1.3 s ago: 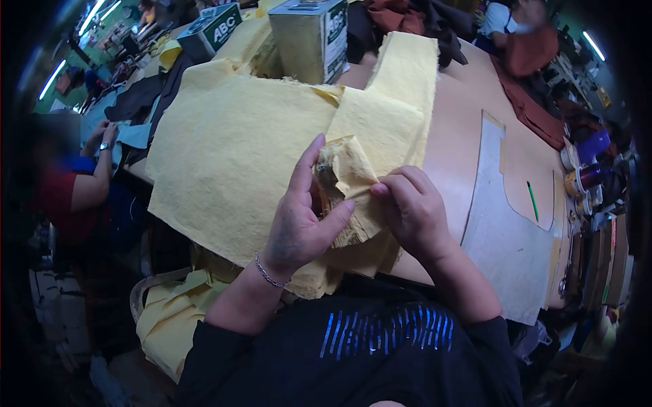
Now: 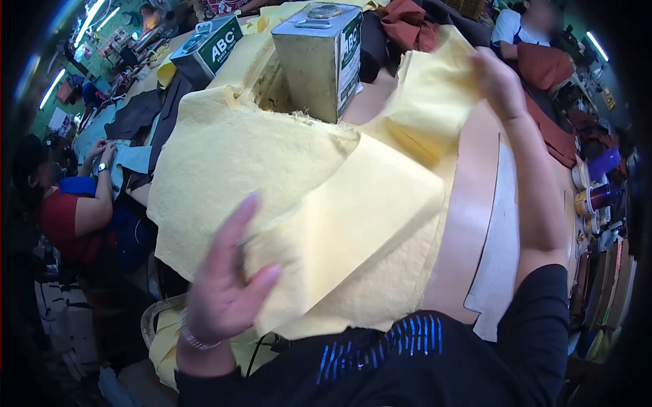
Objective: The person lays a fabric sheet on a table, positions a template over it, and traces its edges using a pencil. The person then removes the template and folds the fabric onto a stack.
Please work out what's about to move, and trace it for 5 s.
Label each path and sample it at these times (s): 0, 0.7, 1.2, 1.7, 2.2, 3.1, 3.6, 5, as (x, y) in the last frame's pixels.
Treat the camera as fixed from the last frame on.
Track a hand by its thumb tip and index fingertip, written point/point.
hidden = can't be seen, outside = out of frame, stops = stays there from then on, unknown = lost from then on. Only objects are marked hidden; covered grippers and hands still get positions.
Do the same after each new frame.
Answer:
stack of yellow fabric pieces: (301, 259) (182, 298) (220, 178) (399, 223) (399, 236) (384, 234) (410, 207) (398, 222)
yellow fabric sheet: (418, 137) (380, 179) (396, 174) (447, 85) (447, 85) (447, 85) hidden hidden
yellow fabric sheet: hidden hidden hidden (441, 120) (449, 157) (442, 144) (441, 129) (474, 85)
left hand: (273, 266)/(247, 193) (65, 164)/(58, 151) (118, 104)/(106, 77) (437, 129)/(420, 68) (460, 175)/(435, 98) (448, 165)/(435, 100) (418, 152)/(398, 51) (449, 160)/(426, 78)
right hand: (457, 60)/(460, 67) (436, 56)/(445, 59) (406, 118)/(412, 96) (431, 127)/(443, 138) (445, 156)/(444, 164) (451, 147)/(454, 144) (483, 100)/(480, 103) (451, 146)/(454, 148)

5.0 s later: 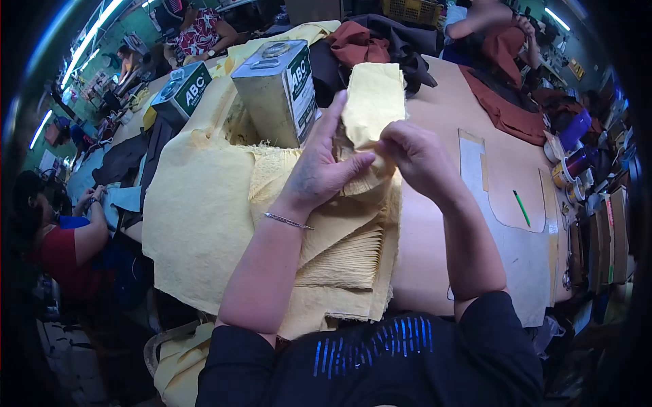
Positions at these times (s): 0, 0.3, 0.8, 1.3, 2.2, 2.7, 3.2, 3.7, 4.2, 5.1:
stack of yellow fabric pieces: (341, 219) (343, 218) (231, 208) (158, 231) (333, 218) (260, 191) (258, 158) (331, 213) (336, 202) (308, 167)
yellow fabric sheet: (369, 137) (394, 139) (363, 134) (347, 176) (372, 88) hidden hidden hidden hidden hidden
yellow fabric sheet: hidden hidden hidden hidden (352, 128) (373, 128) (358, 156) (365, 79) (365, 79) hidden
yellow fabric sheet: hidden hidden hidden hidden hidden hidden hidden (360, 127) (390, 121) (368, 137)
left hand: (375, 158)/(347, 94) (374, 160)/(356, 95) (129, 165)/(122, 102) (75, 173)/(66, 141) (367, 149)/(338, 84) (149, 138)/(137, 90) (253, 100)/(219, 61) (370, 144)/(340, 80) (360, 165)/(354, 86) (296, 125)/(277, 67)
right hand: (381, 146)/(386, 147) (408, 112)/(415, 112) (424, 84)/(430, 84) (396, 67)/(403, 63) (369, 138)/(372, 139) (427, 75)/(431, 75) (376, 53)/(387, 56) (362, 140)/(366, 149) (406, 90)/(408, 89) (394, 76)/(401, 89)

